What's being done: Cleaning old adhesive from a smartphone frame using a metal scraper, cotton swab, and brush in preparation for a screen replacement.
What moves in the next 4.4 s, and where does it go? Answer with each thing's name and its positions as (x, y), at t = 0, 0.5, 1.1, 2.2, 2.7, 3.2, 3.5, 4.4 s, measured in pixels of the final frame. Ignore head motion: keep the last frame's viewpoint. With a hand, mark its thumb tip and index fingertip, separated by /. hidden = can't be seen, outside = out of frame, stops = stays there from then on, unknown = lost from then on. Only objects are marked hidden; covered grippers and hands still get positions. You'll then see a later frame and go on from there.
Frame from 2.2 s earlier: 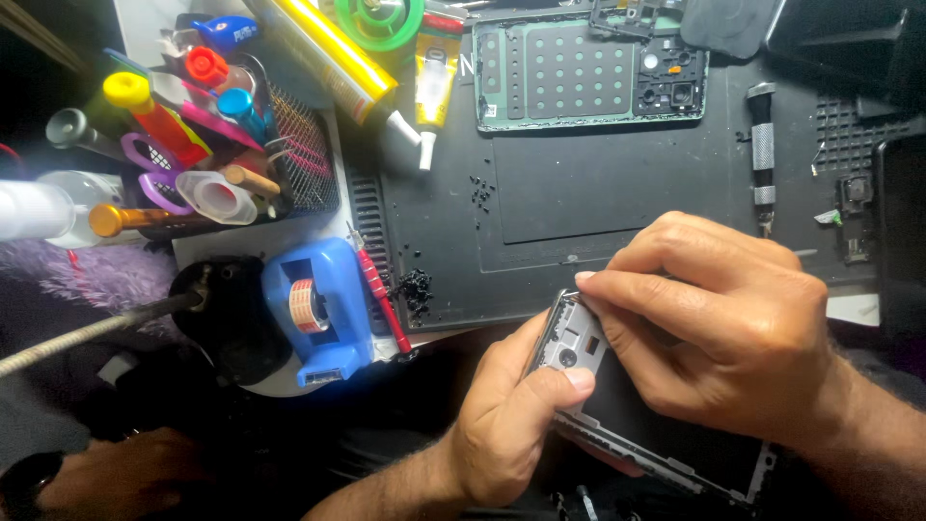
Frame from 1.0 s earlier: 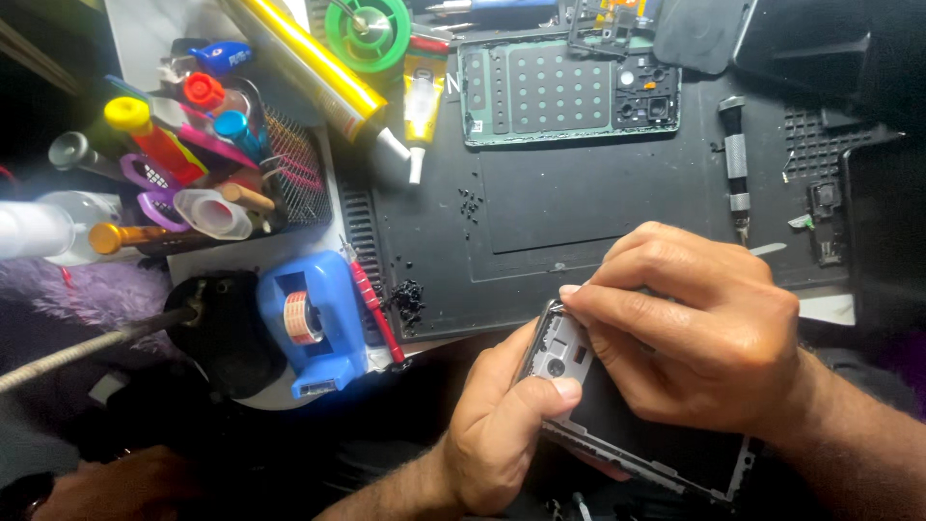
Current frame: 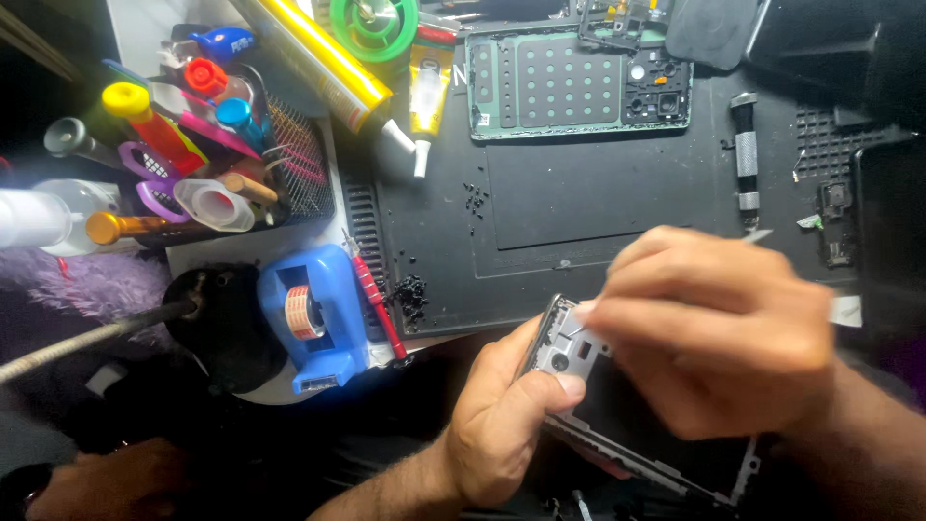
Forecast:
silver and black smartphone frame: (628, 411) (629, 447) (611, 463) (594, 441) (635, 420) (619, 365) (602, 357) (594, 355)
thin metal scraper: (752, 239) (674, 301) (731, 220) (685, 194) (527, 172) (566, 263) (550, 269) (544, 264)
left hand: (579, 381)/(599, 359) (576, 420)/(603, 383) (567, 406)/(593, 394) (544, 367)/(556, 365) (552, 355)/(571, 331) (573, 332)/(591, 277) (571, 323)/(581, 273) (565, 318)/(578, 282)
right hand: (611, 326)/(588, 321) (610, 330)/(584, 301) (579, 326)/(597, 330) (558, 310)/(561, 300) (415, 335)/(375, 295) (596, 275)/(570, 258) (564, 267)/(570, 265) (553, 258)/(559, 264)

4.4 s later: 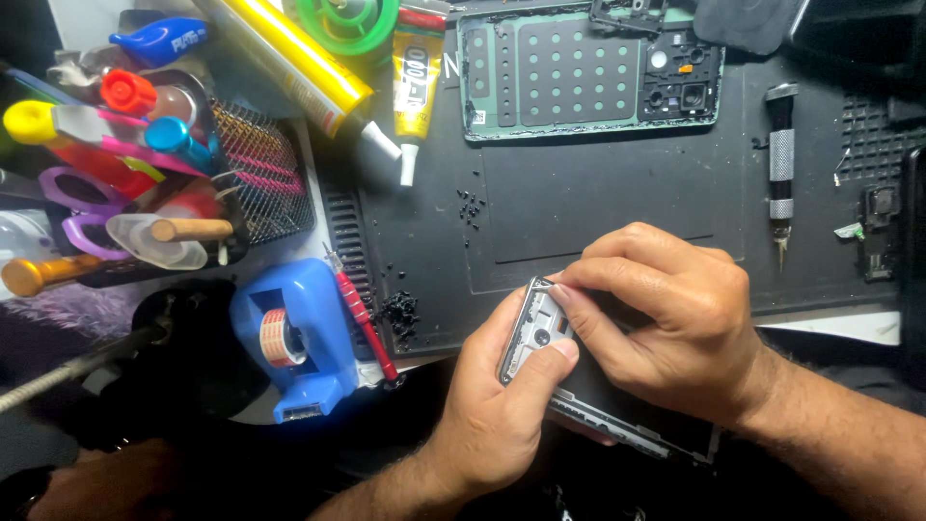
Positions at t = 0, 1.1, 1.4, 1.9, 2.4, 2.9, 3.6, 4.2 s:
thin metal scraper: (547, 285) (543, 288) (541, 291) (749, 259) (743, 259) (732, 259) (723, 250) (720, 250)
right hand: (557, 279)/(564, 285) (553, 289)/(558, 293) (553, 291)/(556, 298) (556, 294)/(560, 297) (559, 280)/(567, 292) (557, 291)/(559, 299) (552, 295)/(554, 300) (551, 301)/(552, 302)

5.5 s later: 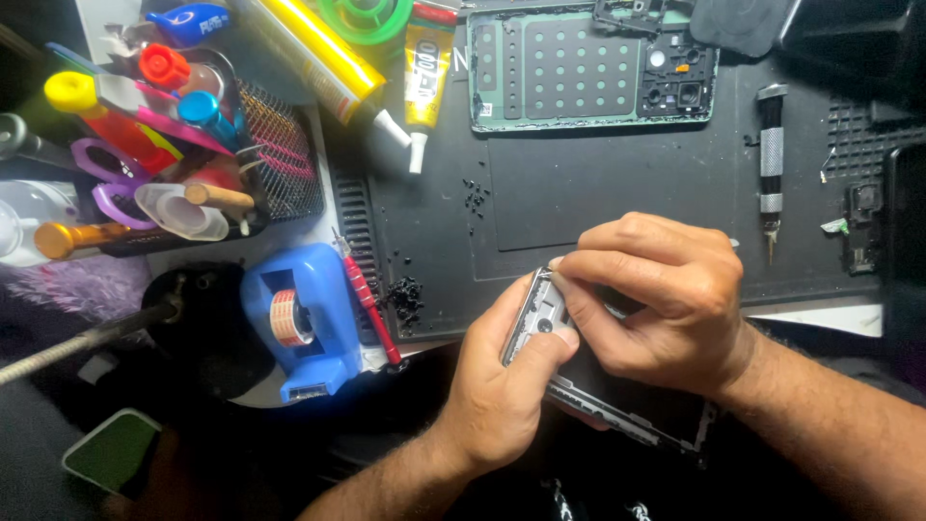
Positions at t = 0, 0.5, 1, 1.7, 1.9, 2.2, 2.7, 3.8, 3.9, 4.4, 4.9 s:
silver and black smartphone frame: (605, 379) (603, 379) (603, 382) (615, 387) (614, 397) (618, 427) (625, 430) (629, 435) stops
thin metal scraper: (732, 243) (727, 234) (719, 233) (736, 227) (752, 241) (767, 269) (790, 292) hidden hidden (763, 279) (774, 281)
left hand: (572, 335)/(585, 278) (571, 333)/(584, 272) (567, 337)/(587, 294) (573, 342)/(588, 308) (572, 349)/(592, 310) (578, 366)/(600, 327) (578, 376)/(595, 341) (585, 376)/(610, 327) (583, 377)/(609, 330) (584, 382)/(592, 360) (583, 382)/(614, 329)
right hand: (559, 261)/(563, 271) (553, 267)/(558, 277) (549, 276)/(555, 285) (561, 263)/(565, 276) (563, 276)/(566, 290) (565, 304)/(572, 317) (573, 299)/(582, 309) (573, 308)/(579, 315) (573, 310)/(576, 316) (565, 343)/(563, 333) (569, 324)/(570, 324)

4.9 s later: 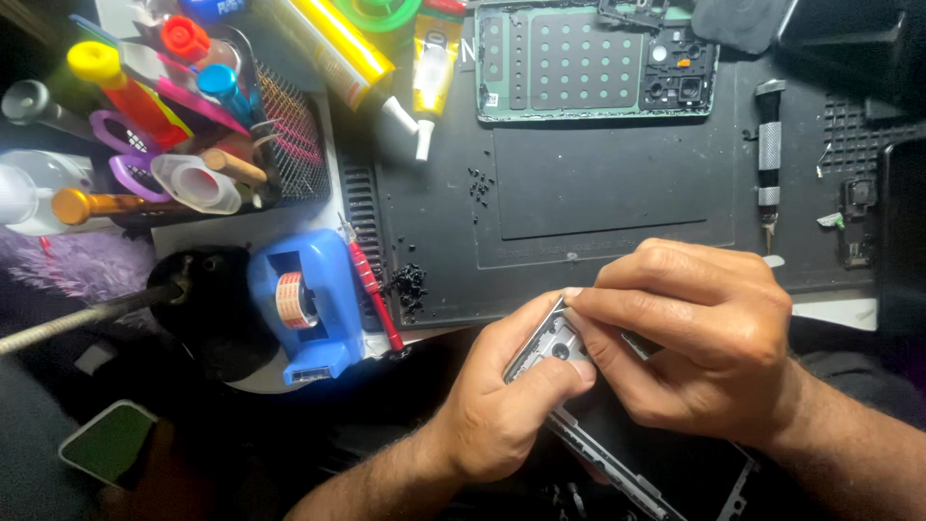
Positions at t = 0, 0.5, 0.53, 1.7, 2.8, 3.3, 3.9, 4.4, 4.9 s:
silver and black smartphone frame: (627, 423) (629, 422) (629, 422) (628, 426) (635, 441) (622, 449) (644, 434) (632, 369) (609, 369)
thin metal scraper: (773, 262) (753, 250) (755, 250) (760, 259) (639, 287) (568, 320) (537, 163) (588, 274) (547, 288)
left hand: (584, 367)/(615, 316) (587, 369)/(602, 341) (587, 369)/(605, 334) (591, 375)/(619, 321) (578, 432)/(610, 362) (583, 422)/(605, 365) (588, 399)/(613, 349) (584, 345)/(598, 282) (577, 340)/(587, 267)
right hand: (572, 306)/(573, 307) (567, 316)/(566, 312) (568, 315)/(568, 311) (570, 310)/(577, 309) (620, 318)/(602, 287) (566, 296)/(578, 314) (405, 304)/(448, 277) (562, 289)/(548, 262) (560, 281)/(563, 278)

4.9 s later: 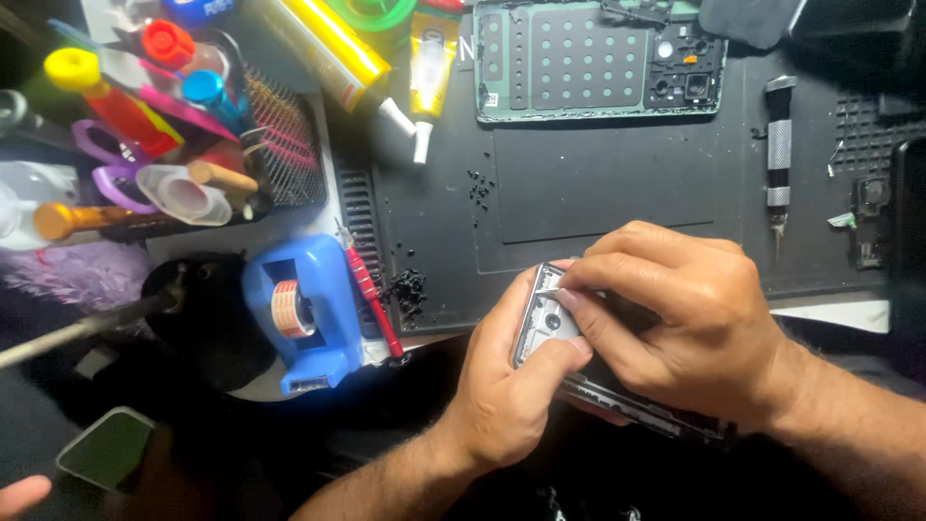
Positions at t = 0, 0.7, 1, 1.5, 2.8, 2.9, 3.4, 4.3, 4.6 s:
silver and black smartphone frame: (615, 376) (615, 385) (621, 394) (625, 399) (626, 408) stops
thin metal scraper: (551, 294) (557, 295) (561, 308) (563, 305) (564, 312) (563, 313) (566, 317) (566, 316) (561, 329)
left hand: (582, 346)/(592, 271) (582, 355)/(596, 278) (586, 363)/(604, 287) (592, 368)/(613, 280) (591, 372)/(610, 295) (591, 372)/(612, 300) (597, 373)/(621, 299) (595, 377)/(613, 302) (596, 379)/(610, 308)
right hand: (565, 287)/(568, 283) (573, 298)/(578, 293) (578, 321)/(576, 306) (578, 312)/(583, 302) (581, 316)/(581, 306) (583, 316)/(583, 310) (585, 326)/(583, 315) (586, 316)/(582, 310) (580, 335)/(577, 322)

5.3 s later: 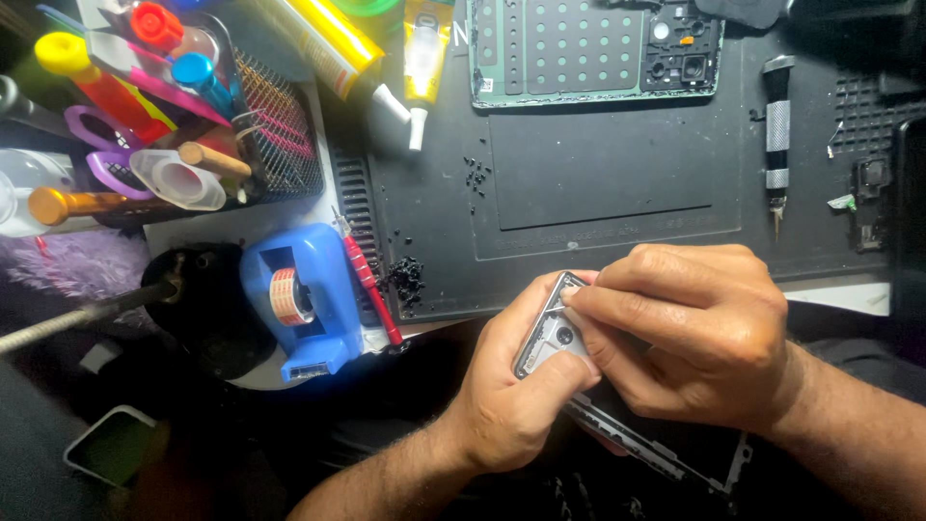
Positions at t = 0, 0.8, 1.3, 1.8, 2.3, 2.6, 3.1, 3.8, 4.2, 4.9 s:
silver and black smartphone frame: (622, 401) (635, 408) (612, 433) (590, 419) (583, 420) (585, 410) (593, 406) stops
thin metal scraper: (558, 310) (584, 296) (683, 281) (637, 306) (605, 328) (599, 310) (589, 279) (591, 287) (586, 288) (581, 289)
left hand: (592, 367)/(605, 291) (593, 379)/(610, 289) (598, 417)/(647, 359) (594, 375)/(673, 392) (588, 375)/(650, 400) (574, 360)/(625, 312) (582, 370)/(585, 276) stops
right hand: (580, 310)/(571, 303) (593, 294)/(602, 288) (627, 301)/(627, 321) (643, 282)/(622, 291) (598, 290)/(607, 290) (635, 236)/(649, 261) (617, 281)/(611, 280) (623, 287)/(611, 286) (618, 286)/(607, 288) (609, 288)/(600, 295)

